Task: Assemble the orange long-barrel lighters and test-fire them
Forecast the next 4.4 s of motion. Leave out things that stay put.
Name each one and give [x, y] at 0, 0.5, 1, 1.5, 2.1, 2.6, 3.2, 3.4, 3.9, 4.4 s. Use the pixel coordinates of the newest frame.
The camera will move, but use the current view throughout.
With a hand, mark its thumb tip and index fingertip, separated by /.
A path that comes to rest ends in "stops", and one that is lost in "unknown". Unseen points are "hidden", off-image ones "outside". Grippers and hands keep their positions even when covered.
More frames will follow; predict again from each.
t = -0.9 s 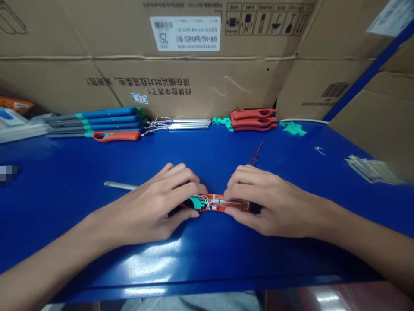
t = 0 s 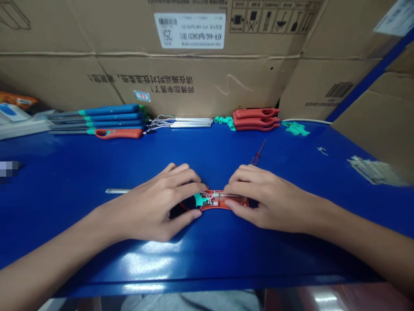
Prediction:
orange long-barrel lighter body: [207, 200] [213, 201] [210, 201] [213, 201] [206, 200] [202, 201] [205, 202] [204, 204] [197, 202] [198, 203]
orange handle cover shell: hidden hidden hidden hidden [269, 193] [264, 165] [221, 175] [217, 193] [212, 199] [212, 200]
left hand: [200, 210]/[211, 197] [197, 208]/[217, 205] [197, 209]/[215, 201] [200, 208]/[212, 200] [193, 213]/[201, 191] [181, 201]/[185, 176] [189, 192]/[198, 177] [182, 201]/[193, 188] [168, 198]/[178, 195] [172, 196]/[172, 200]
right hand: [228, 201]/[228, 205] [228, 201]/[228, 206] [228, 201]/[230, 206] [228, 201]/[230, 206] [242, 193]/[252, 181] [257, 170]/[249, 139] [235, 187]/[235, 170] [229, 203]/[228, 191] [226, 215]/[226, 197] [233, 212]/[232, 203]

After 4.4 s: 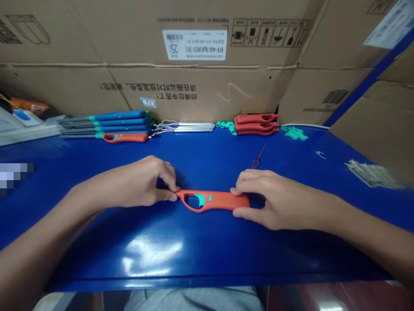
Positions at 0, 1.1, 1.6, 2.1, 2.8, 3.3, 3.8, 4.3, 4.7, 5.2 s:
orange long-barrel lighter body: [203, 203] [204, 204] [216, 199] [218, 199] [218, 200] stops
orange handle cover shell: [216, 200] [218, 203] [230, 202] [228, 206] stops
left hand: [178, 196]/[178, 200] [193, 195]/[207, 206] [198, 187]/[221, 199] [202, 186]/[215, 194] [198, 189]/[213, 198] [199, 190]/[213, 198] [195, 190]/[213, 198] [200, 190]/[211, 201] [199, 190]/[212, 203] [207, 194]/[214, 200]
right hand: [236, 211]/[235, 203] [224, 218]/[231, 209] [222, 222]/[209, 198] [217, 236]/[208, 185] [215, 227]/[204, 196] [213, 228]/[204, 193] [215, 227]/[209, 184] [218, 227]/[215, 182] [219, 226]/[213, 183] [214, 228]/[213, 183]

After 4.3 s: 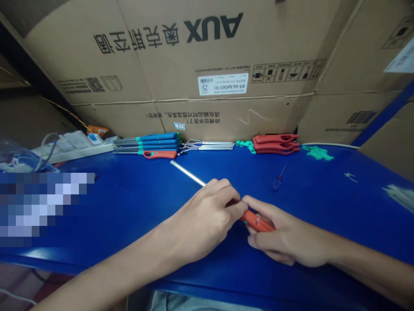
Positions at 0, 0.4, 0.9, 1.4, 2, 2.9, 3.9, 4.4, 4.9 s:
orange long-barrel lighter body: [248, 217] [248, 217] [248, 217] [248, 217] [249, 218] [239, 208] [246, 207] [243, 201] [242, 203]
orange handle cover shell: [255, 223] [255, 224] [255, 223] [256, 223] [256, 225] [252, 212] [256, 213] [252, 205] [247, 204]
left hand: [233, 205]/[241, 216] [233, 206]/[241, 217] [240, 209]/[243, 215] [238, 208]/[240, 217] [247, 212]/[248, 212] [225, 199]/[237, 202] [235, 200]/[242, 201] [230, 199]/[241, 199] [233, 203]/[240, 202]
right hand: [247, 242]/[239, 198] [248, 241]/[237, 199] [244, 242]/[238, 200] [247, 240]/[236, 201] [248, 234]/[236, 217] [255, 219]/[242, 204] [248, 225]/[236, 194] [255, 209]/[251, 205] [254, 206]/[249, 208]

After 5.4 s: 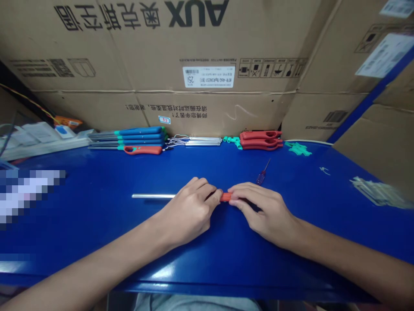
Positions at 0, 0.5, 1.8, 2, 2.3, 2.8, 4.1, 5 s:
orange long-barrel lighter body: [224, 198] [225, 198] [220, 194] [222, 195] [224, 200] [222, 202] [212, 192] [223, 202]
left hand: [214, 199]/[221, 198] [215, 201]/[221, 200] [214, 194]/[219, 197] [224, 201]/[225, 190] [225, 201]/[218, 206] [222, 204]/[218, 205] [215, 195]/[220, 186] [221, 206]/[220, 200]
right hand: [233, 199]/[229, 202] [233, 200]/[227, 201] [241, 199]/[237, 197] [239, 200]/[236, 201] [234, 207]/[230, 204] [270, 153]/[269, 158] [305, 150]/[306, 145] [235, 147]/[233, 150]

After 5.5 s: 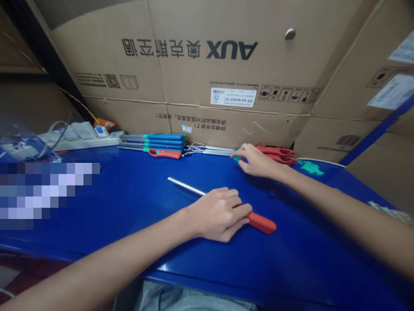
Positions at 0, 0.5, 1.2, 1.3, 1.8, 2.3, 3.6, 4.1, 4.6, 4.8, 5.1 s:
orange long-barrel lighter body: [250, 218] [306, 271] [306, 272] [306, 273] [302, 268] [302, 268] [244, 196] [239, 190] stops
orange handle cover shell: [258, 222] [317, 281] [317, 283] [317, 283] [314, 279] [313, 279] [274, 217] stops
small green nozzle cap: [236, 159] [217, 173] [211, 179] [211, 180] [212, 181] [211, 183] [189, 158] [193, 154] [189, 157] stops
left hand: [250, 221]/[247, 215] [306, 271]/[297, 258] [304, 272]/[296, 260] [304, 272]/[297, 259] [301, 268]/[295, 256] [300, 270]/[294, 255] [260, 208]/[259, 210] [262, 214]/[264, 212] stops
right hand: [240, 161]/[231, 160] [221, 181]/[215, 171] [212, 176]/[208, 174] [209, 176]/[205, 171] [207, 182]/[210, 181] [206, 181]/[206, 173] [258, 227]/[238, 197] [262, 229]/[250, 211] [260, 231]/[253, 215] [260, 231]/[248, 210] [262, 232]/[246, 211]

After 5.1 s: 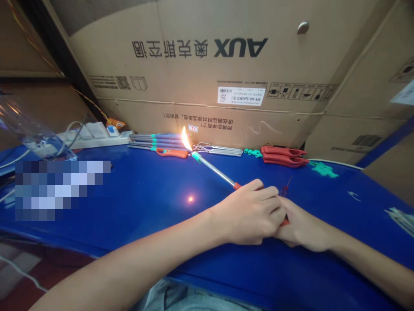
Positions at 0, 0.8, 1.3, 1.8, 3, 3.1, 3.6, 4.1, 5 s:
orange long-barrel lighter body: [245, 192] [245, 192] [245, 192] [245, 192] [254, 179] [255, 179] [255, 180] [253, 179] [275, 187]
orange handle cover shell: [285, 223] [285, 223] [285, 222] [285, 223] [268, 196] [268, 196] [268, 197] [267, 197] [285, 199]
small green nozzle cap: [195, 155] [196, 156] [195, 156] [195, 156] [217, 130] [216, 131] [217, 132] [216, 133] [235, 144]
left hand: [271, 219]/[272, 215] [271, 217]/[273, 215] [272, 217]/[273, 215] [273, 218]/[273, 216] [223, 127]/[221, 135] [223, 129]/[222, 135] [222, 131]/[224, 135] [222, 132]/[222, 139] [241, 145]/[238, 150]
right hand: [270, 235]/[253, 212] [271, 234]/[254, 211] [273, 234]/[252, 207] [271, 233]/[249, 206] [260, 214]/[254, 193] [260, 214]/[254, 193] [261, 215]/[254, 194] [258, 215]/[253, 196] [273, 191]/[271, 196]

